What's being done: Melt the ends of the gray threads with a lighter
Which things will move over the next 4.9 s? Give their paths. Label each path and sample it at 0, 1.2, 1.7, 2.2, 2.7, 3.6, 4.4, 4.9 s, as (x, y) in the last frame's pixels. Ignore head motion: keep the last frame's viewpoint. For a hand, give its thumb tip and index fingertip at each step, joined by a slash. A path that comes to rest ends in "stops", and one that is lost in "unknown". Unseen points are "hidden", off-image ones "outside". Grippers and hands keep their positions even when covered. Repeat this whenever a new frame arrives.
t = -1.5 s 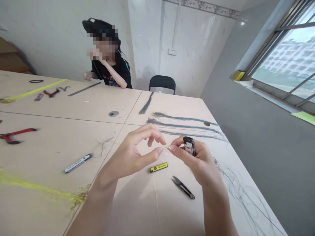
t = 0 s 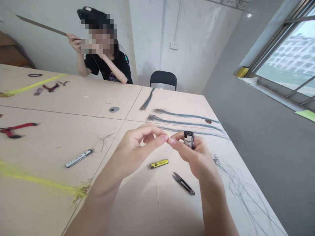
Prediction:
white lighter with black trim: (189, 141) (182, 134) (178, 134) (180, 137) (178, 136) (175, 134) (181, 135) (175, 133)
thin yellow thread: (167, 139) (162, 123) (164, 124) (170, 130) stops
left hand: (167, 134)/(165, 142) (159, 127)/(161, 133) (162, 130)/(163, 135) (167, 134)/(168, 138) (169, 134)/(171, 138) (169, 135)/(173, 137) (169, 134)/(169, 136) (168, 134)/(170, 137)
right hand: (169, 138)/(172, 145) (181, 125)/(173, 128) (178, 121)/(172, 133) (179, 124)/(181, 143) (179, 125)/(179, 144) (176, 128)/(177, 145) (183, 123)/(180, 141) (178, 124)/(175, 143)

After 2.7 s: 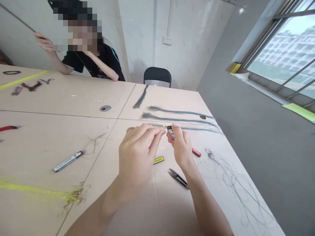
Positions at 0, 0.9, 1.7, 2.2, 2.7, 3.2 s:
white lighter with black trim: (171, 132) (168, 131) (175, 131) (169, 129) (181, 128) (183, 127)
right hand: (172, 121)/(173, 140) (169, 124)/(171, 142) (176, 120)/(173, 137) (171, 120)/(168, 140) (168, 125)/(166, 127) (170, 122)/(169, 128)

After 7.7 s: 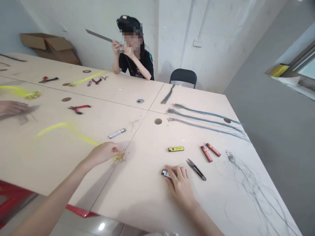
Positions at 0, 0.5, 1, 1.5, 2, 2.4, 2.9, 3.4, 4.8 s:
thin yellow thread: hidden (119, 146) (132, 156) (138, 154) (151, 146) (163, 124) (161, 109) (189, 126) (187, 122)
left hand: (119, 153)/(118, 156) (118, 146)/(118, 148) (130, 154)/(127, 158) (137, 153)/(134, 159) (150, 153)/(142, 159) (106, 129)/(102, 137) (103, 99)/(108, 100) (184, 125)/(184, 129) (183, 121)/(181, 124)
right hand: (167, 177)/(165, 167) (168, 177)/(166, 168) (134, 160)/(132, 158) (140, 153)/(138, 154) (157, 140)/(156, 144) (213, 118)/(211, 121) (213, 119)/(211, 125) (194, 123)/(193, 128) (190, 120)/(190, 125)

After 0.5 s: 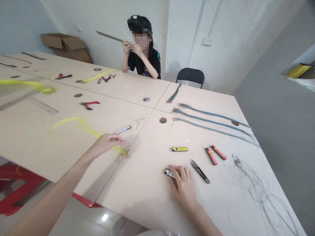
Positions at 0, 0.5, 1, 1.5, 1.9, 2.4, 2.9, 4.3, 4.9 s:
thin yellow thread: (124, 142) (136, 152) (142, 151) (156, 144) (168, 123) (167, 108) (195, 126) (193, 121) (194, 121)
left hand: (124, 142)/(123, 144) (134, 150)/(131, 154) (142, 150)/(138, 156) (154, 151)/(146, 156) (113, 125)/(109, 132) (111, 96)/(116, 96) (190, 125)/(190, 129) (189, 120)/(186, 124) (190, 116)/(192, 118)
right hand: (171, 176)/(168, 167) (138, 157)/(137, 154) (144, 151)/(142, 151) (162, 139)/(161, 142) (221, 119)/(219, 123) (221, 121)/(218, 126) (200, 123)/(199, 129) (197, 121)/(196, 125) (198, 120)/(196, 126)

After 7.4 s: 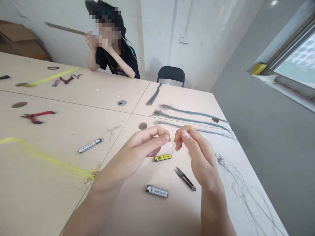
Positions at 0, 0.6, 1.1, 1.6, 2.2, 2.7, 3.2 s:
thin yellow thread: (173, 142) (177, 144) (177, 144) (174, 144) (173, 141) (174, 134) (170, 134)
left hand: (169, 133)/(164, 148) (164, 141)/(171, 142) (163, 138)/(171, 140) (163, 134)/(171, 137) (165, 135)/(168, 140) (170, 125)/(175, 145) (169, 130)/(164, 137)
right hand: (182, 133)/(176, 146) (181, 142)/(180, 147) (182, 147)/(182, 152) (183, 148)/(181, 153) (180, 146)/(178, 149) (177, 137)/(176, 142) (172, 136)/(172, 141)

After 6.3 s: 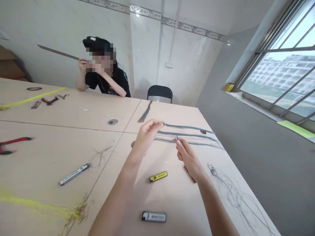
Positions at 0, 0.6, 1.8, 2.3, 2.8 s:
black thread snips: hidden (170, 133) (170, 140) (159, 163) (153, 161)
thin yellow thread: (164, 126) (161, 124) (161, 125) (155, 122) (161, 125)
left hand: (162, 124)/(161, 128) (159, 122)/(158, 126) (159, 123)/(159, 126) (153, 121)/(152, 124) (159, 124)/(159, 127)

